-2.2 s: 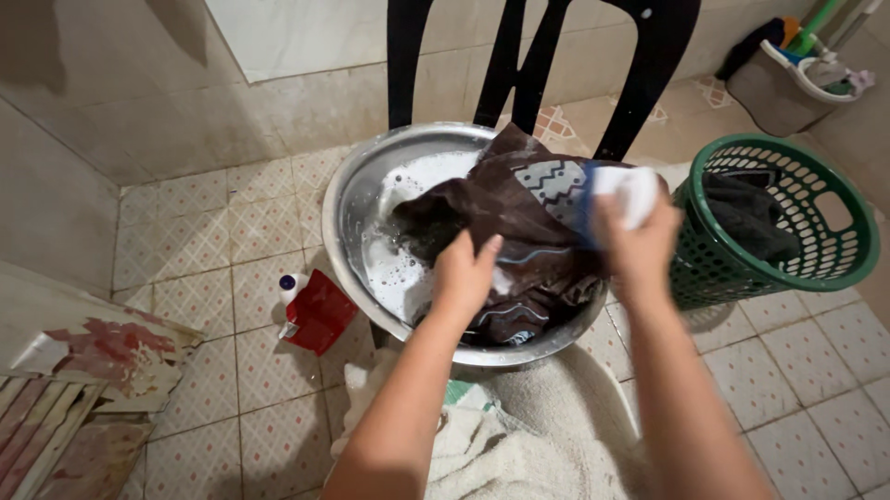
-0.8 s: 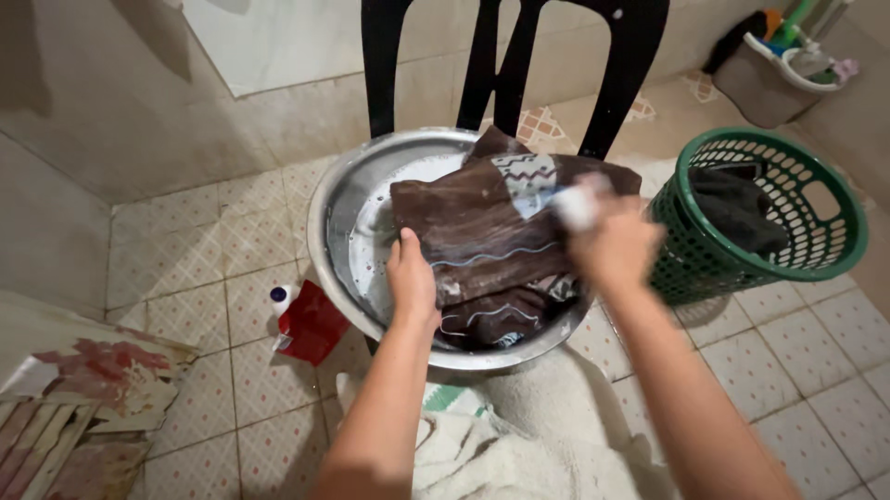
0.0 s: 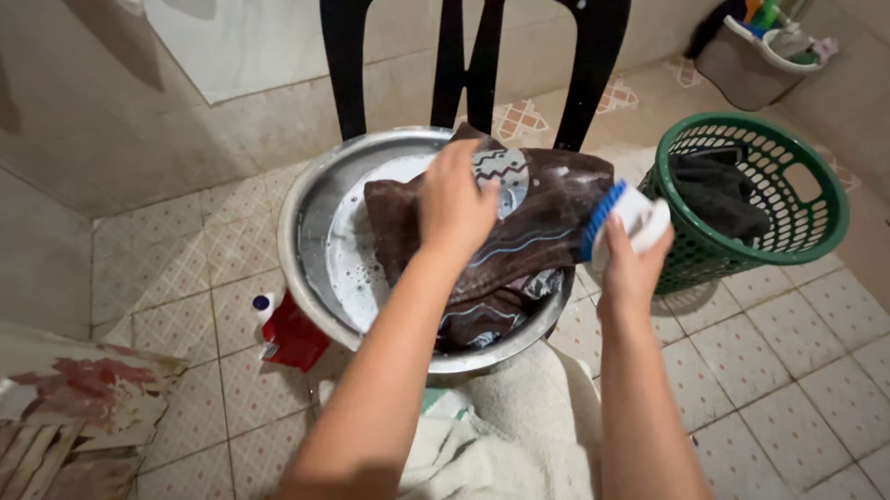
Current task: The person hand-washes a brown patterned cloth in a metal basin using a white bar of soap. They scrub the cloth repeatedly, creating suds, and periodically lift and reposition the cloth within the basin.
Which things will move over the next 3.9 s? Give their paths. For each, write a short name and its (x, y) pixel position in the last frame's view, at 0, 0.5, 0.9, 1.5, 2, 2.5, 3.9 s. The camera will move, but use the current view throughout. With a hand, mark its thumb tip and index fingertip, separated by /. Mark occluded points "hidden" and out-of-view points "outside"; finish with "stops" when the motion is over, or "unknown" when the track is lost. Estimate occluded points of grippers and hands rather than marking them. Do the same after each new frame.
brown patterned cloth: (498, 236) (487, 243) (439, 269) (443, 249) (454, 262) (432, 282) (442, 270)
white scrub brush with blue bristles: (624, 224) (632, 253) (538, 201) (424, 275) (543, 247) (527, 224) (509, 203)
left hand: (493, 186)/(473, 144) (514, 226)/(496, 202) (391, 332)/(377, 306) (390, 337)/(380, 320) (396, 206)/(347, 202) (367, 320)/(329, 291) (371, 316)/(343, 281)
right hand: (613, 220)/(652, 205) (629, 248)/(664, 237) (518, 213)/(551, 187) (438, 302)/(441, 258) (529, 269)/(552, 220) (496, 239)/(529, 194) (503, 221)/(514, 174)

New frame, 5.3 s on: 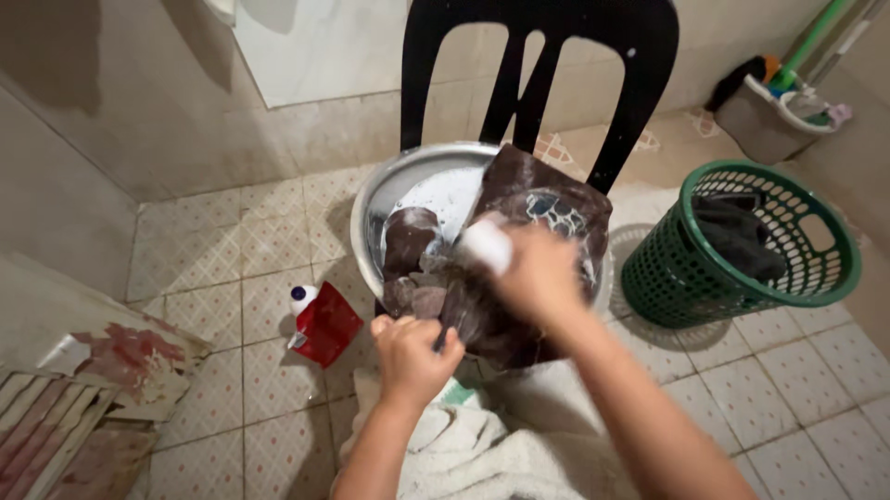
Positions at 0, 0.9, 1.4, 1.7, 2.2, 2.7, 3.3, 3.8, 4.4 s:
brown patterned cloth: (498, 271) (513, 268) (513, 273) (518, 280) (503, 264) (491, 261) (493, 280) (491, 280) (500, 264)
white scrub brush with blue bristles: (487, 244) (634, 281) (638, 290) (659, 292) (492, 265) (474, 261) (566, 226) (562, 234) (474, 269)
left hand: (456, 333)/(440, 345) (580, 228)/(537, 204) (548, 215)/(523, 215) (469, 253)/(454, 254) (461, 340)/(437, 341) (464, 324)/(448, 327) (463, 326)/(446, 331) (465, 329)/(445, 330) (458, 311)/(447, 331)
right hand: (486, 274)/(497, 240) (625, 285)/(665, 277) (631, 291)/(671, 281) (650, 293)/(688, 283) (502, 300)/(488, 250) (475, 288)/(481, 243) (545, 242)/(565, 208) (548, 247)/(576, 224) (480, 291)/(502, 264)

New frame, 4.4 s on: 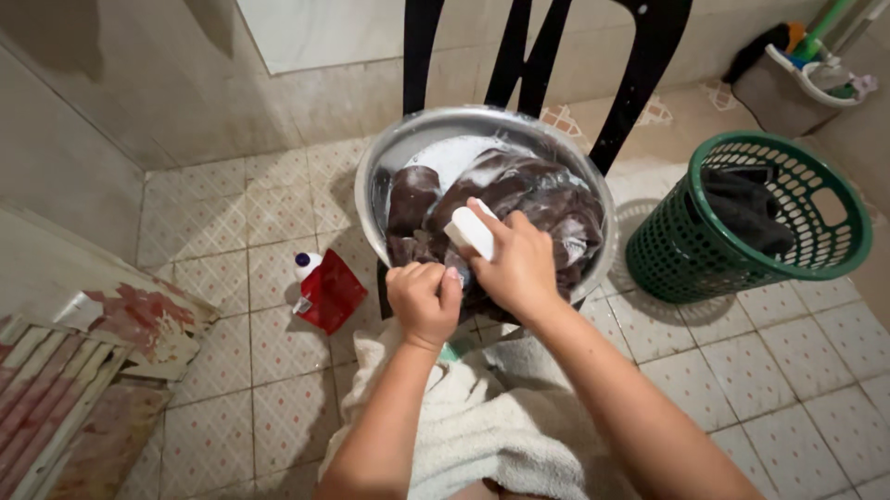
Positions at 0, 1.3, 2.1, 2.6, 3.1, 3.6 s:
brown patterned cloth: (496, 222) (495, 244) (516, 230) (501, 228) (495, 239) (499, 242)
white scrub brush with blue bristles: (471, 231) (574, 228) (487, 223) (479, 235) (520, 182) (547, 172)
left hand: (456, 268)/(444, 288) (483, 187)/(465, 201) (481, 276)/(469, 276) (475, 276)/(469, 274) (475, 287)/(469, 276) (482, 282)/(476, 277)
right hand: (477, 252)/(500, 226) (561, 249)/(592, 204) (485, 255)/(503, 219) (482, 259)/(490, 230) (511, 205)/(531, 182) (539, 189)/(549, 151)

